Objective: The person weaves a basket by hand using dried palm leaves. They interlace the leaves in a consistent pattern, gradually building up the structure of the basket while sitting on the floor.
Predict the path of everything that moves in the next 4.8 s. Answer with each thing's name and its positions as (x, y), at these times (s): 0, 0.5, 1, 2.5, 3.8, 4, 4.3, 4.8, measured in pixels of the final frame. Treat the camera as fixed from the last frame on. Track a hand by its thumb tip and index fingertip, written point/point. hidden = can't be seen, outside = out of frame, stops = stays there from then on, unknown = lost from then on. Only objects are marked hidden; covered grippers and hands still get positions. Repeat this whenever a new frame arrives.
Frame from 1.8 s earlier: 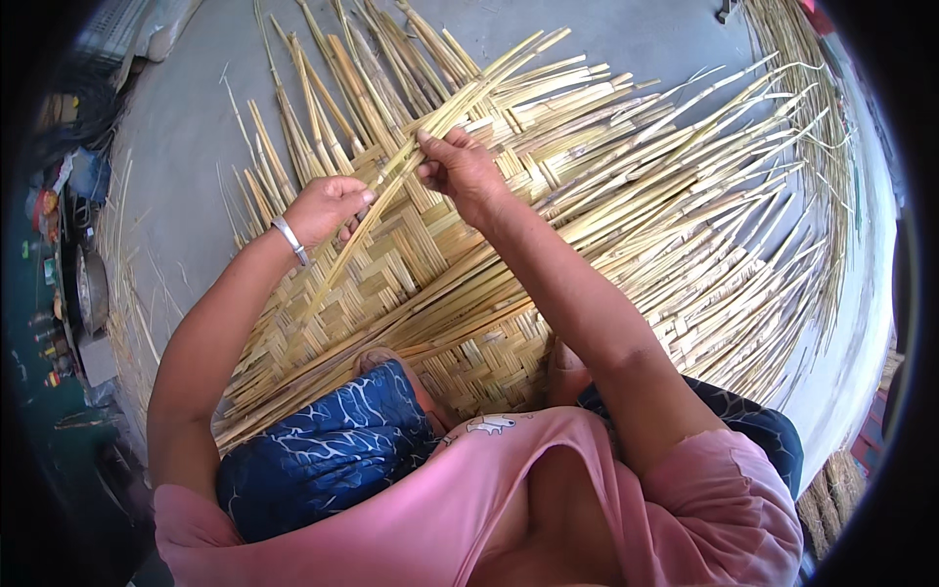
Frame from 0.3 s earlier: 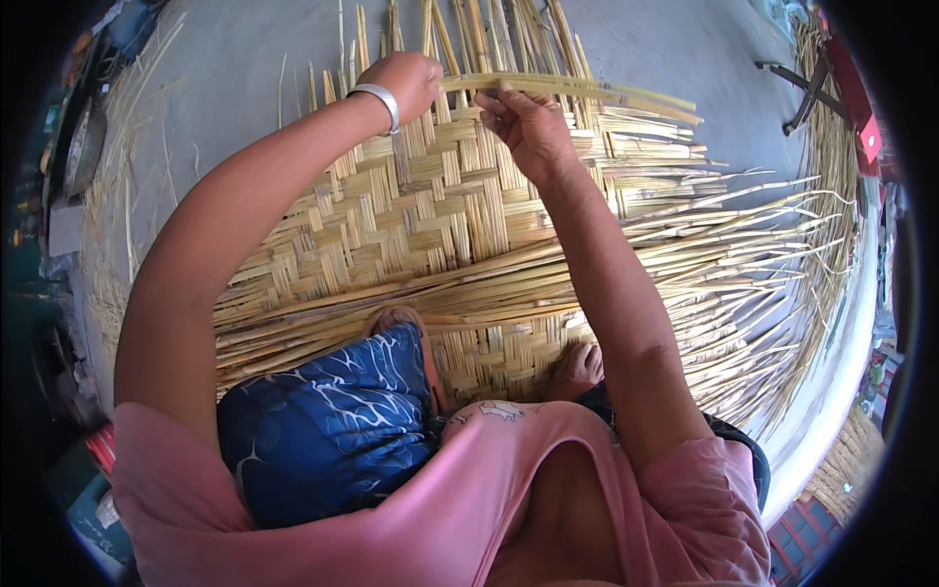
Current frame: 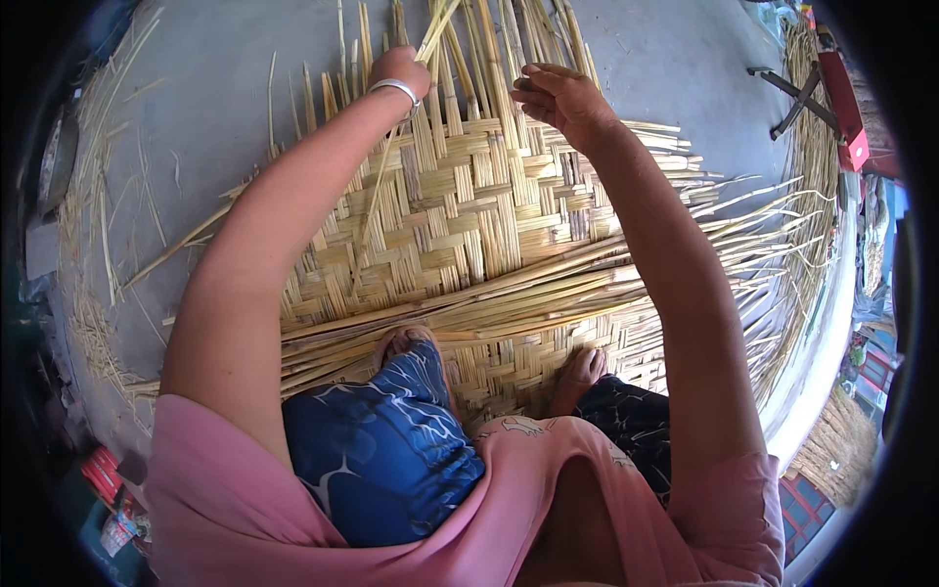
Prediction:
bunch of long flat dried leaf strips: (415, 70) (416, 71) (428, 73) (426, 73) (452, 94) (454, 96) (418, 102) (417, 110)
left hand: (421, 63)/(416, 70) (426, 59)/(427, 65) (424, 51)/(429, 56) (428, 70)/(435, 71) (403, 103)/(396, 104) (402, 109)/(394, 106) (398, 111)/(387, 109) (393, 127)/(382, 124)
right hand: (534, 70)/(525, 70) (517, 58)/(514, 60) (476, 60)/(495, 52) (459, 49)/(456, 35) (586, 82)/(581, 70) (604, 84)/(597, 71) (605, 88)/(598, 76) (550, 74)/(539, 69)

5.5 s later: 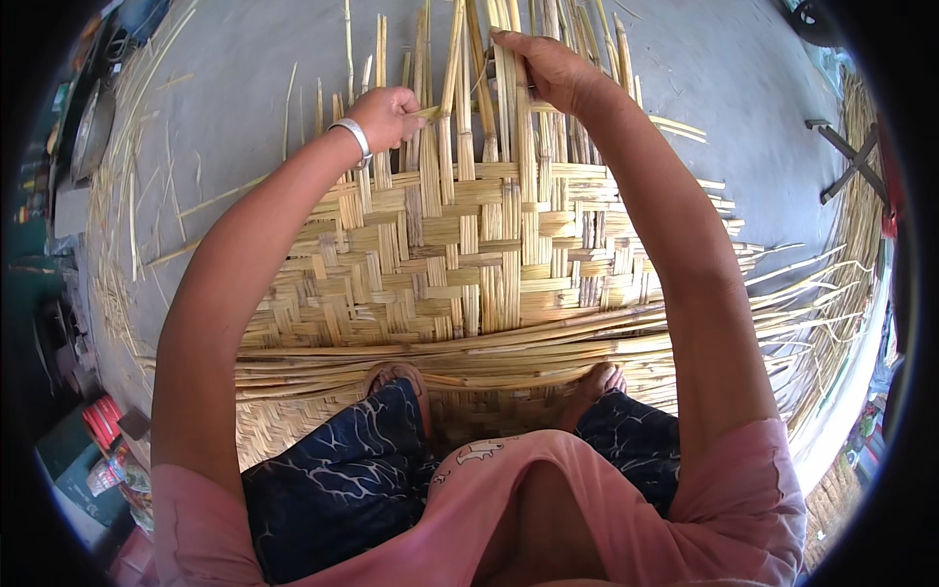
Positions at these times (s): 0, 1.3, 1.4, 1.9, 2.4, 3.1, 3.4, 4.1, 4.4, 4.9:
bunch of long flat dried leaf strips: (425, 113) (430, 83) (431, 85) (458, 134) (471, 129) (450, 134) (434, 134) (466, 154) (498, 141) (510, 146)
left hand: (425, 122)/(416, 123) (442, 94)/(431, 94) (441, 97)/(429, 98) (430, 139)/(416, 142) (426, 136)/(410, 142) (427, 139)/(412, 144) (424, 141)/(420, 142) (417, 162)/(403, 160) (521, 139)/(515, 127) (562, 147)/(539, 144)
right hand: (494, 37)/(488, 54) (519, 39)/(510, 35) (532, 39)/(525, 35) (570, 130)/(564, 129) (579, 143)/(570, 136) (570, 128)/(571, 117) (556, 132)/(568, 120) (543, 155)/(556, 148) (584, 152)/(586, 143) (605, 117)/(602, 106)

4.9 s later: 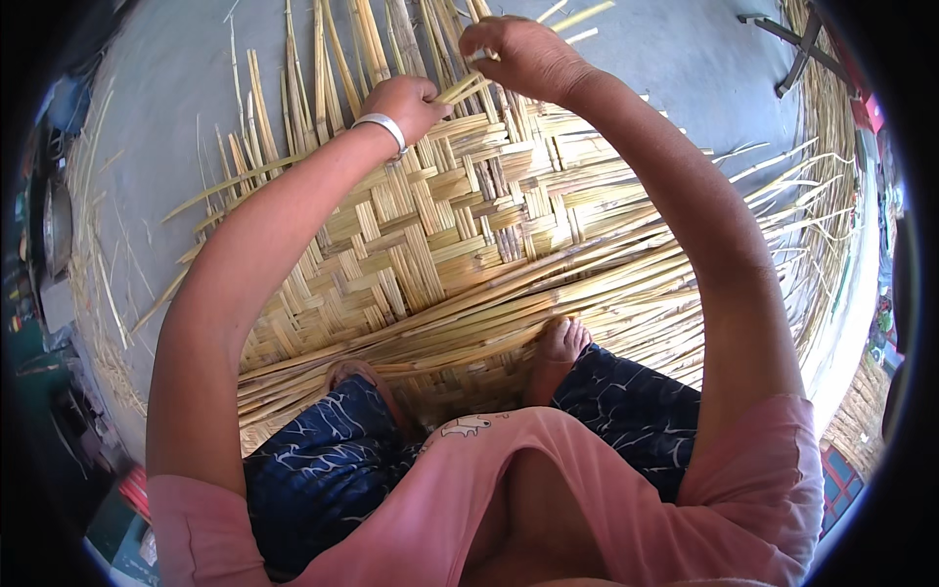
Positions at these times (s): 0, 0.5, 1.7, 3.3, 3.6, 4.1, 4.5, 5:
bunch of long flat dried leaf strips: (393, 123) (369, 138) (370, 137) (382, 122) (383, 129) (381, 137) (385, 141) (391, 138)
left hand: (451, 107)/(428, 111) (431, 91)/(417, 111) (431, 93)/(420, 107) (305, 137)/(294, 146) (308, 158)/(289, 171) (300, 167)/(287, 179) (304, 167)/(285, 180) (365, 158)/(357, 118)
right hand: (480, 62)/(475, 52) (458, 63)/(470, 45) (455, 56)/(452, 47) (521, 59)/(531, 58) (531, 74)/(535, 75) (517, 81)/(522, 78) (517, 82)/(534, 81) (514, 86)/(530, 85)

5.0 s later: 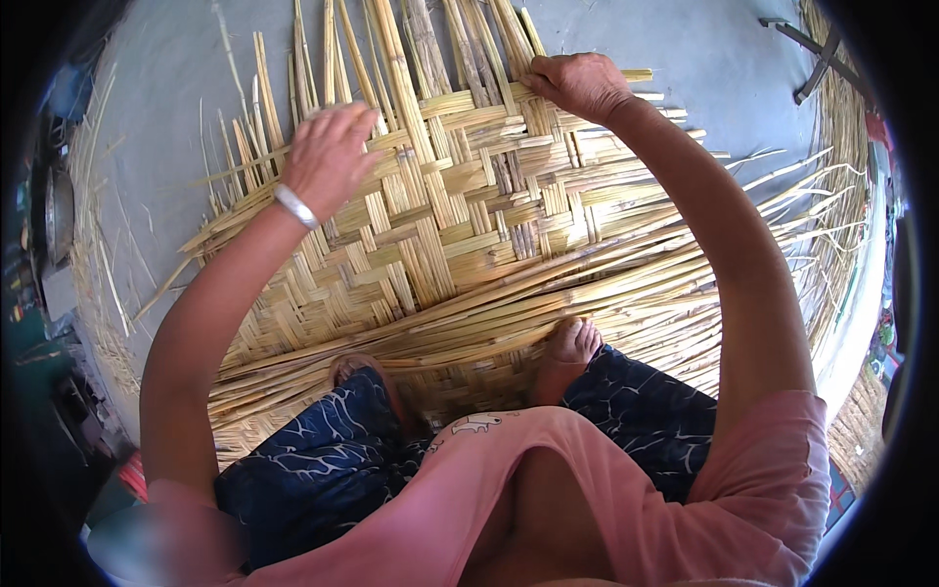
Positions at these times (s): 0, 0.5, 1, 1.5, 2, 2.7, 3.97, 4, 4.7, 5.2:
bunch of long flat dried leaf strips: (401, 129) (408, 123) (421, 116) (443, 105) (430, 111) (416, 111) (438, 106) stops
left hand: (373, 150)/(366, 108) (433, 150)/(437, 112) (435, 130)/(439, 110) (555, 94)/(539, 83) (542, 68)/(522, 73) (524, 70)/(508, 73) (519, 170)/(537, 138) (518, 170)/(537, 137) (512, 165)/(526, 123) (524, 123)/(507, 60)
right hand: (529, 79)/(546, 78) (524, 79)/(543, 77) (532, 80)/(551, 80) (587, 87)/(589, 80) (566, 80)/(562, 60) (537, 55)/(537, 49) (552, 80)/(553, 58) (551, 88)/(548, 68) (552, 111)/(540, 104) (552, 113)/(538, 107)

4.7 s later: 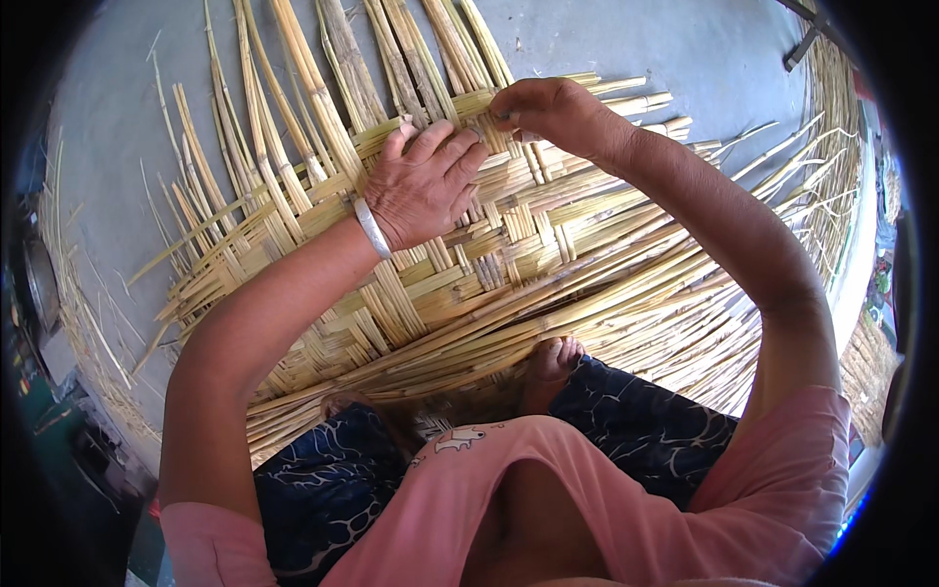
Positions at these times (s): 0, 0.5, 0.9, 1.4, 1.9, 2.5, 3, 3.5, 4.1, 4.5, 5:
bunch of long flat dried leaf strips: (376, 139) (383, 138) (386, 136) (311, 191) (276, 205) (251, 223) (269, 190) (271, 182) (265, 203) (271, 208) (269, 218)
left hand: (470, 187)/(480, 140) (481, 136)/(453, 68) (488, 129)/(454, 67) (253, 192)/(233, 158) (258, 205)/(247, 222) (231, 235)/(230, 229) (256, 183)/(254, 167) (271, 180)/(264, 176) (237, 194)/(240, 178) (239, 227)/(239, 209) (238, 219)/(233, 215)
right hand: (508, 122)/(495, 113) (508, 125)/(493, 118) (503, 130)/(482, 122) (491, 142)/(457, 113) (409, 157)/(399, 138) (280, 202)/(282, 188) (278, 191)/(287, 179) (275, 185)/(286, 171) (282, 196)/(281, 182) (287, 189)/(280, 180) (315, 205)/(295, 197)

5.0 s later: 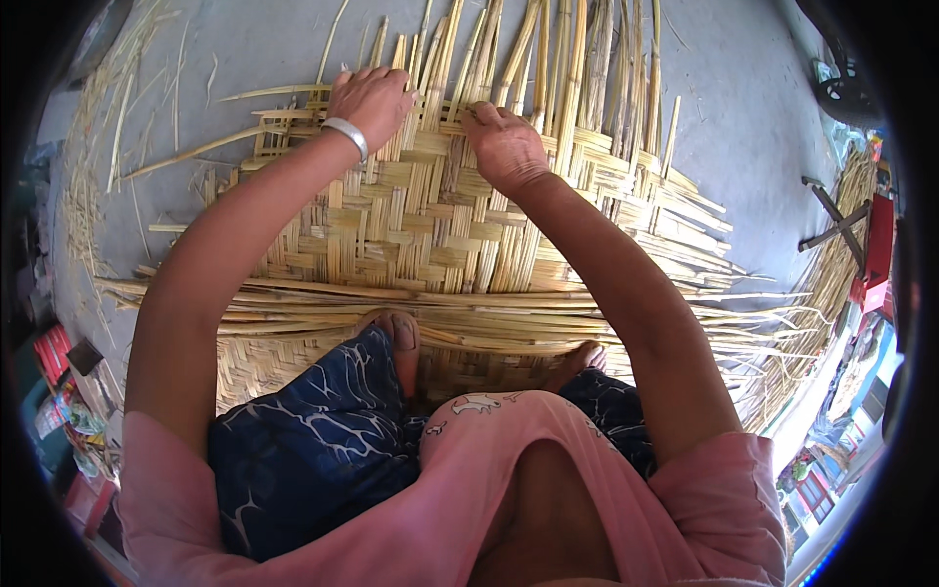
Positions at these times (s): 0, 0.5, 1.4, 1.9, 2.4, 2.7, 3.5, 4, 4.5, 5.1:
bunch of long flat dried leaf strips: (446, 117) (454, 126) (513, 132) stops
golden dried leaf strip: (522, 73) (522, 73) (541, 66) (529, 71) (541, 78) (544, 78) (528, 74) (530, 84) (526, 88) (524, 90)
left hand: (409, 95)/(401, 89) (405, 106)/(389, 105) (531, 93)/(532, 80) (534, 100)/(527, 89) (535, 105)/(523, 91) (532, 110)/(523, 104) (516, 104)/(503, 96) (500, 139)/(482, 128) (503, 176)/(472, 166) (506, 172)/(482, 166)
right hand: (486, 138)/(472, 120) (478, 148)/(469, 126) (580, 87)/(573, 71) (535, 74)/(533, 55) (534, 85)/(541, 84) (538, 80)/(544, 78) (527, 85)/(532, 81) (516, 108)/(528, 105) stops

